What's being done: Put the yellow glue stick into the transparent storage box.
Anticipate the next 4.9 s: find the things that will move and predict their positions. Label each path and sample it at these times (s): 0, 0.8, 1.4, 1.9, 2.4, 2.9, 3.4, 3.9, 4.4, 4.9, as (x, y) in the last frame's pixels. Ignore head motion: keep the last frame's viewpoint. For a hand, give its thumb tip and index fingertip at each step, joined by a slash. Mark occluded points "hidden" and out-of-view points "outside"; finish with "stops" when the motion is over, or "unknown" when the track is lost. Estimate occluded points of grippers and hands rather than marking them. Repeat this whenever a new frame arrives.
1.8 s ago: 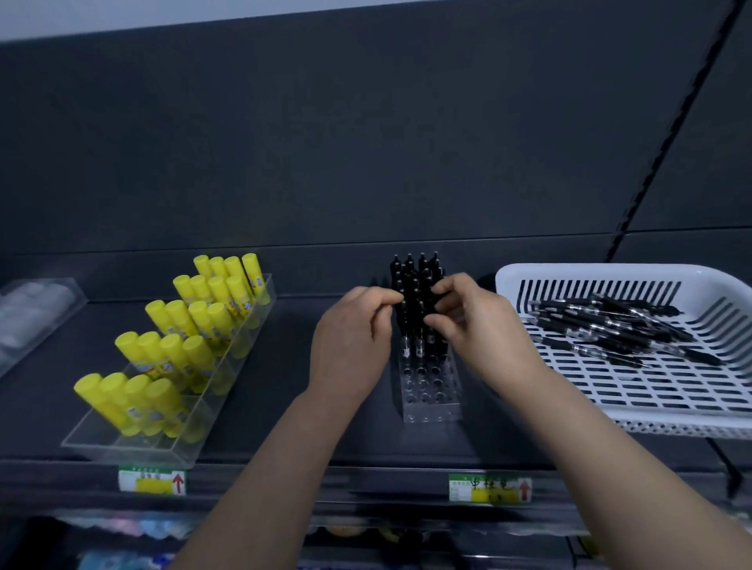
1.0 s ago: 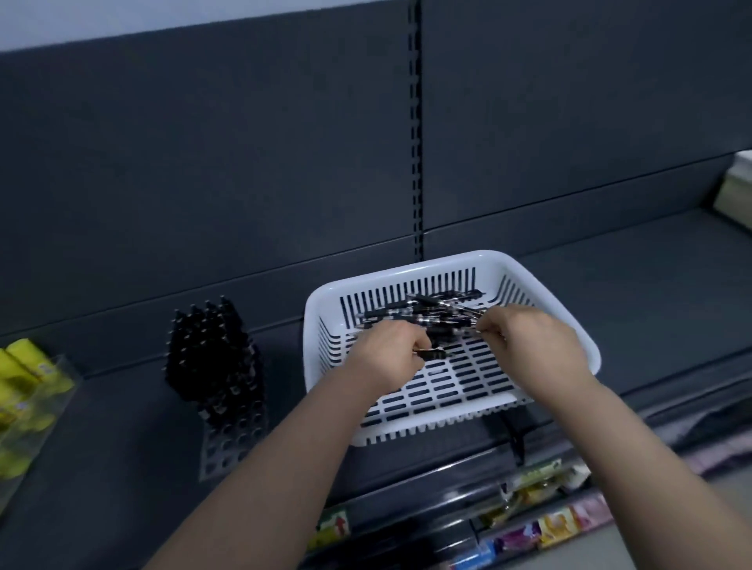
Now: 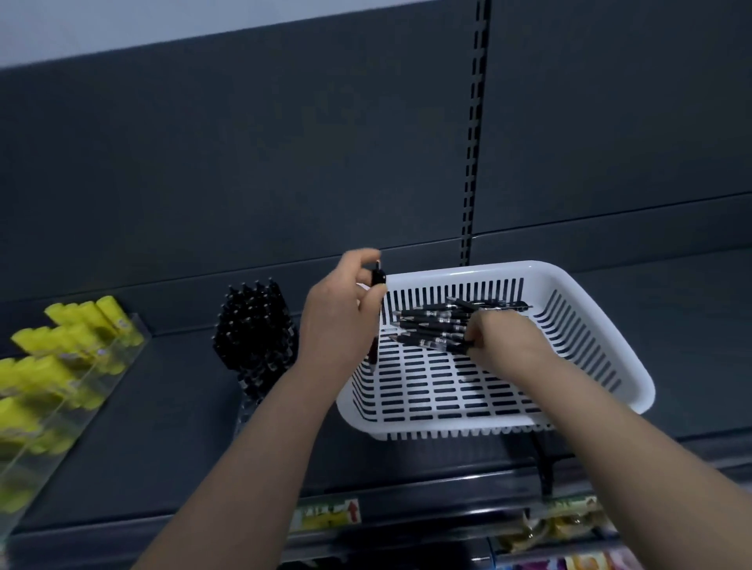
black gel pen: (375, 317) (278, 332) (336, 335) (305, 325) (221, 349) (240, 372) (222, 370) (222, 370) hidden hidden
black gel pen: (437, 343) (384, 326) (404, 338) (374, 329) (277, 339) (269, 353) (258, 353) (269, 357) hidden hidden
left hand: (378, 283)/(383, 254) (283, 292)/(280, 261) (348, 283)/(348, 255) (300, 277)/(298, 251) (225, 313)/(214, 299) (251, 343)/(247, 331) (203, 330)/(219, 315) (198, 332)/(218, 316) (262, 326)/(270, 316) (271, 330)/(276, 317)
right hand: (479, 346)/(469, 343) (393, 323)/(382, 320) (414, 348)/(404, 341) (380, 336)/(364, 319) (264, 314)/(256, 305) (273, 326)/(266, 306) (253, 319)/(257, 301) (264, 339)/(270, 311) (314, 348)/(319, 335) (329, 351)/(328, 345)

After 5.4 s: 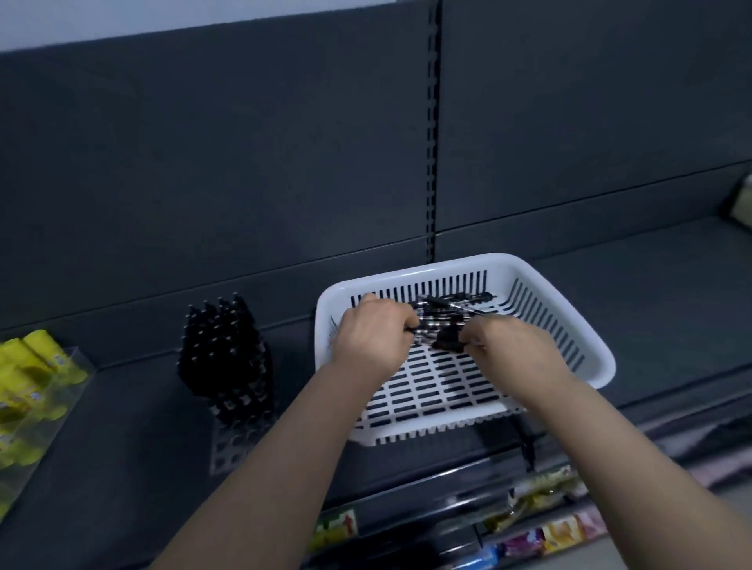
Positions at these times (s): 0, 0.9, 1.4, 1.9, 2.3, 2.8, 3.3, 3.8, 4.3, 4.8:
black gel pen: hidden (432, 350) (314, 280) (163, 394) (173, 409) (184, 415) (179, 422) hidden hidden hidden
black gel pen: hidden (476, 326) (356, 285) (219, 381) (218, 390) (193, 400) (197, 417) hidden hidden hidden
left hand: (407, 325)/(416, 322) (440, 345)/(446, 340) (306, 240)/(311, 224) (163, 355)/(152, 325) (173, 373)/(164, 345) (182, 391)/(171, 351) (143, 384)/(146, 362) (277, 347)/(290, 330) (435, 338)/(443, 320) (436, 293)/(440, 299)
right hand: (468, 338)/(458, 336) (510, 319)/(493, 319) (385, 252)/(388, 242) (228, 343)/(218, 321) (224, 364)/(215, 344) (193, 363)/(189, 340) (183, 397)/(194, 364) (353, 357)/(346, 351) (508, 344)/(494, 340) (504, 325)/(484, 323)

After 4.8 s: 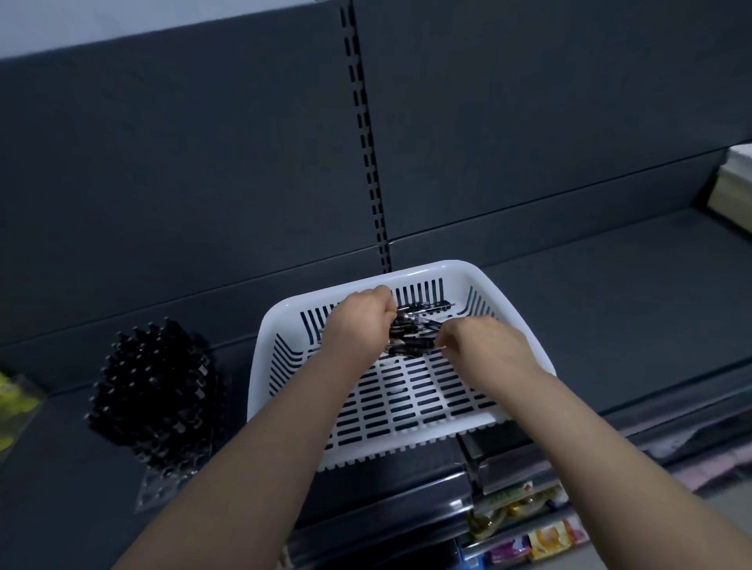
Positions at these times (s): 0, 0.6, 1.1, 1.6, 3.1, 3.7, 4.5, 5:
black gel pen: (385, 344) (391, 358) (329, 323) (261, 328) (144, 443) hidden hidden hidden
black gel pen: hidden hidden (359, 378) (336, 329) (161, 436) hidden hidden hidden
black gel pen: hidden hidden hidden hidden hidden hidden (379, 352) (321, 301)
black gel pen: hidden hidden hidden hidden hidden hidden (420, 321) (375, 304)
left hand: (384, 307)/(390, 312) (399, 355)/(402, 341) (325, 304)/(329, 254) (242, 288)/(237, 266) (94, 409)/(101, 378) (269, 358)/(282, 336) (383, 350)/(388, 344) (318, 279)/(314, 230)
right hand: (453, 339)/(435, 336) (460, 329)/(444, 331) (395, 359)/(374, 347) (350, 313)/(343, 304) (153, 414)/(154, 370) (335, 371)/(333, 358) (468, 327)/(450, 325) (418, 302)/(408, 297)

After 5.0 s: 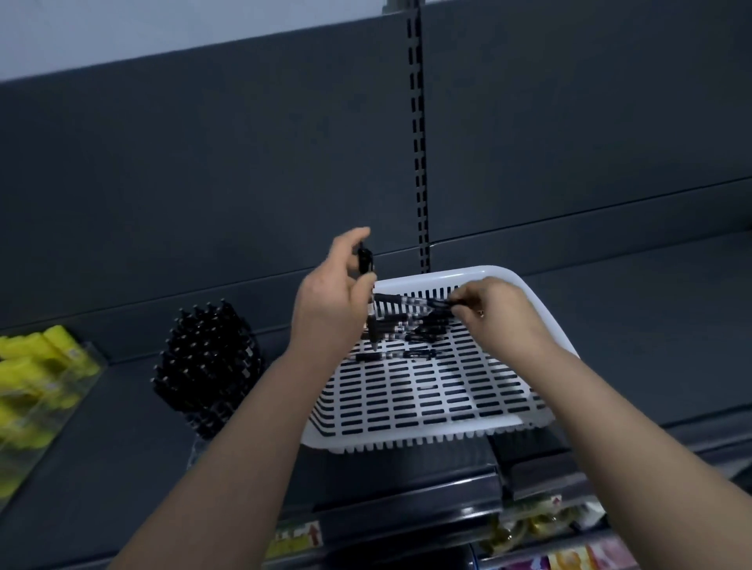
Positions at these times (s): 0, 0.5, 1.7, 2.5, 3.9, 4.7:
black gel pen: (369, 294) (157, 380) (143, 442) hidden hidden hidden
black gel pen: (416, 302) (231, 374) (171, 432) hidden hidden hidden
black gel pen: hidden hidden hidden hidden (320, 310) (184, 413)
black gel pen: hidden hidden hidden hidden (405, 331) (228, 406)
left hand: (368, 272)/(368, 226) (139, 331)/(139, 314) (133, 405)/(134, 366) (243, 356)/(259, 338) (317, 280)/(314, 242) (185, 376)/(185, 358)
right hand: (459, 304)/(448, 298) (249, 338)/(239, 319) (171, 407)/(165, 391) (318, 378)/(316, 368) (430, 332)/(435, 332) (236, 373)/(237, 361)

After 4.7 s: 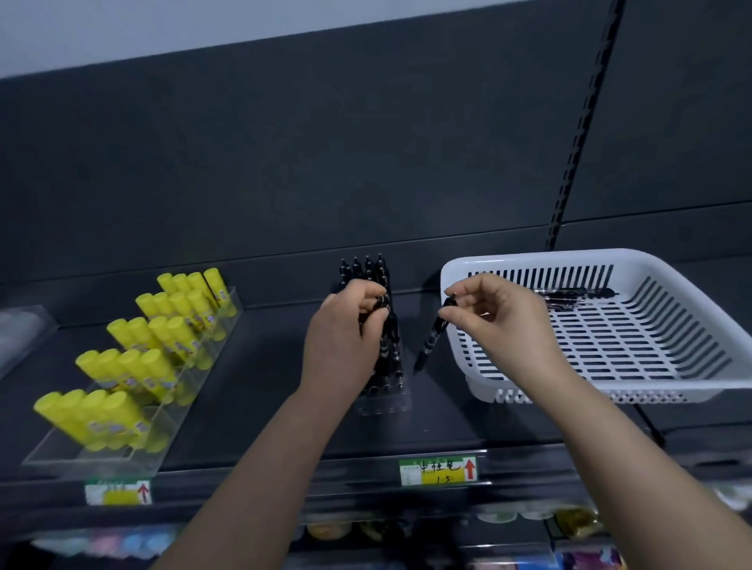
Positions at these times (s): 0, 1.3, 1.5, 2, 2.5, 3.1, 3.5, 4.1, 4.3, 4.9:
black gel pen: hidden hidden hidden (549, 300) (549, 313) (547, 269) (539, 263) (444, 285) (375, 313) (351, 372)
black gel pen: hidden hidden hidden hidden (559, 318) (536, 347) (522, 365) (518, 297) (448, 319) (397, 356)
left hand: (383, 310)/(386, 293) (433, 303)/(442, 292) (503, 303)/(507, 295) (549, 303)/(557, 295) (557, 319)/(561, 310) (560, 263)/(566, 257) (530, 244)/(544, 202) (433, 247)/(440, 218) (368, 273)/(377, 249) (349, 347)/(355, 328)
right hand: (439, 309)/(447, 297) (489, 317)/(484, 313) (558, 319)/(550, 319) (666, 311)/(647, 311) (637, 306)/(620, 305) (612, 310)/(596, 307) (543, 364)/(548, 355) (536, 274)/(531, 257) (465, 290)/(461, 263) (403, 340)/(403, 321)

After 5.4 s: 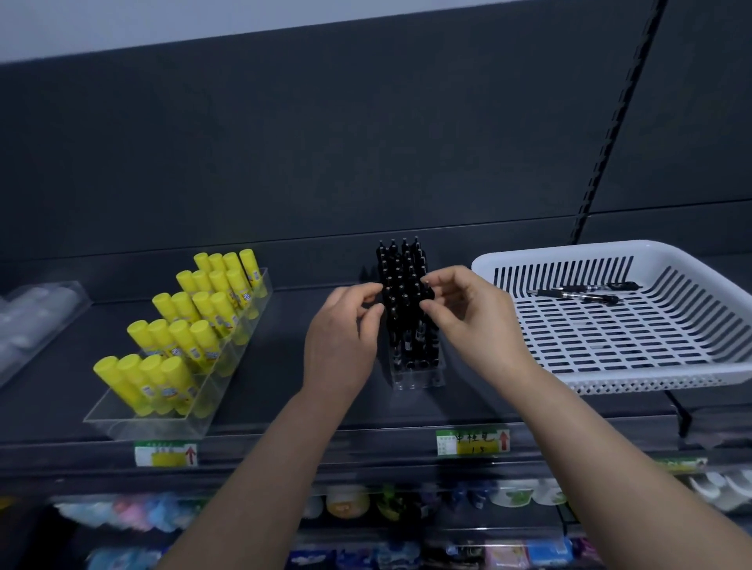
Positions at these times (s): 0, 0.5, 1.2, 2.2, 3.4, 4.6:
black gel pen: (419, 323) (408, 346) hidden hidden hidden hidden
black gel pen: (582, 297) (582, 297) (582, 297) (581, 256) (425, 330) hidden
black gel pen: (599, 287) (599, 287) (599, 287) (603, 291) (479, 319) hidden
left hand: (378, 302)/(382, 281) (374, 285)/(388, 271) (543, 272)/(551, 266) (588, 229)/(596, 208) (425, 293)/(425, 279) (435, 294)/(448, 270)
right hand: (422, 301)/(423, 282) (405, 329)/(407, 304) (605, 315)/(596, 307) (645, 284)/(617, 280) (490, 288)/(498, 281) (497, 313)/(496, 306)

